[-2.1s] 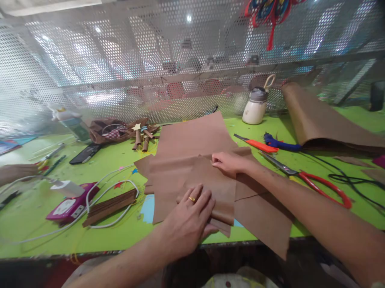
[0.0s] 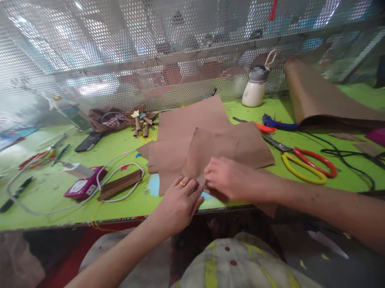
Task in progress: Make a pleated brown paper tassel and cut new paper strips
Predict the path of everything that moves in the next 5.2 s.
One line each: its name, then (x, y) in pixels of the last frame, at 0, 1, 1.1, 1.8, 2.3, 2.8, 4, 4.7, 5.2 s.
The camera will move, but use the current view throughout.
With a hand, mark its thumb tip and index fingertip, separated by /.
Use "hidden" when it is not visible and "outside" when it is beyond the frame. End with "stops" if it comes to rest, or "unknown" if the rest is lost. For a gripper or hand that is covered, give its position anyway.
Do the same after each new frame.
small folded brown paper: (209, 156) (210, 162) (209, 161) (203, 155) (210, 165) (222, 175) (226, 173) stops
orange utility knife: (260, 126) (260, 126) (260, 126) (260, 126) (260, 126) (260, 126) (299, 161) (302, 189) (304, 189)
left hand: (203, 199)/(206, 192) (182, 190)/(186, 186) (184, 184)/(184, 186) (191, 145)/(183, 134) (197, 153)/(188, 133) (223, 168)/(228, 157) stops
right hand: (209, 187)/(211, 186) (236, 211)/(225, 196) (235, 211)/(224, 196) (242, 191)/(232, 174) (233, 183)/(226, 177) (247, 193)/(239, 187) (301, 165)/(289, 162) (303, 192)/(296, 196) (309, 196)/(297, 189)

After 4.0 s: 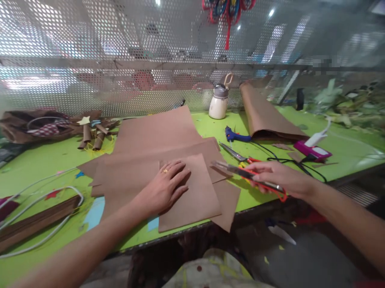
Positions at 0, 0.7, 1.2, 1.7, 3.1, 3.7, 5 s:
orange utility knife: (250, 175) (253, 202) (254, 202) (255, 210) (238, 205) (241, 209) (229, 216)
right hand: (252, 178)/(244, 175) (254, 205)/(251, 208) (258, 209)/(250, 201) (263, 220)/(252, 207) (242, 209)/(228, 194) (244, 213)/(231, 200) (231, 223)/(230, 218)

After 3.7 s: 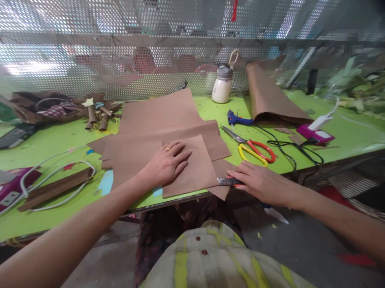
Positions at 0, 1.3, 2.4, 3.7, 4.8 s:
orange utility knife: (235, 182) (223, 187) (220, 190) (220, 193) (189, 198)
left hand: (186, 163)/(191, 153) (187, 164)/(191, 155) (188, 166)/(190, 155) (188, 174)/(190, 159) (187, 174)/(190, 160)
right hand: (237, 186)/(226, 176) (224, 193)/(224, 190) (225, 196)/(222, 187) (225, 197)/(221, 192) (201, 202)/(203, 199)

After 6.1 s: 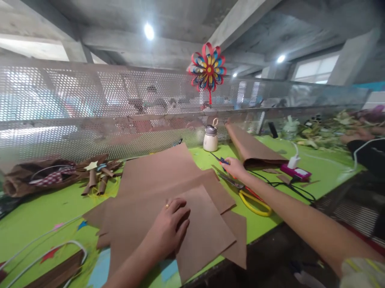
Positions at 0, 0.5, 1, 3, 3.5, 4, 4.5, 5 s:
small folded brown paper: (200, 230) (202, 230) (202, 234) hidden (233, 261) (218, 229) (230, 237) (227, 218)
orange utility knife: (225, 162) (220, 158) hidden (216, 167) stops
long folded brown paper: (159, 204) (159, 204) (159, 204) (185, 195) (178, 194) (179, 194) (177, 196) (175, 200)
left hand: (187, 219)/(192, 214) (186, 222)/(192, 215) (189, 223)/(194, 217) (178, 199)/(184, 192) (171, 192)/(177, 187) (172, 194)/(177, 185) (173, 194)/(178, 186) (173, 198)/(179, 189)
right hand: (222, 164)/(223, 163) (218, 157)/(220, 156) (202, 174)/(200, 173) unknown

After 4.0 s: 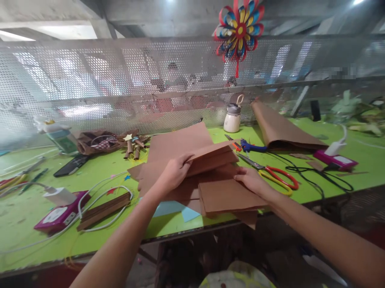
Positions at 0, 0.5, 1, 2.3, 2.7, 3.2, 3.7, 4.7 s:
small folded brown paper: (230, 196) (240, 203) (240, 188) (319, 167) (249, 135) (225, 159) (209, 175) (215, 188)
long folded brown paper: (197, 162) (194, 162) (192, 165) (194, 173) (187, 179) stops
left hand: (190, 161)/(195, 155) (191, 161)/(196, 157) (192, 165)/(197, 158) (205, 193)/(205, 184) (201, 186)/(199, 185) (198, 189)/(199, 184) (196, 158)/(192, 158) (196, 196)/(199, 197)
right hand: (234, 177)/(231, 174) (245, 179)/(256, 186) (251, 176)/(257, 182) (345, 135)/(347, 147) (269, 124)/(269, 120) unknown

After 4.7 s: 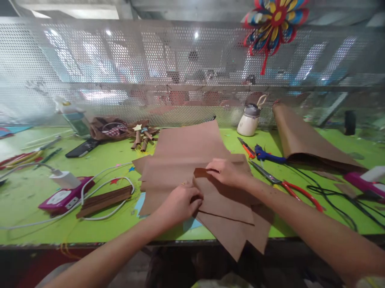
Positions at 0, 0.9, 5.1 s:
large brown paper sheet: (189, 142) hidden (168, 81)
long folded brown paper: (183, 174) (183, 174) (200, 186)
left hand: (200, 202)/(202, 203) (204, 202)/(210, 185) (144, 123)/(154, 127)

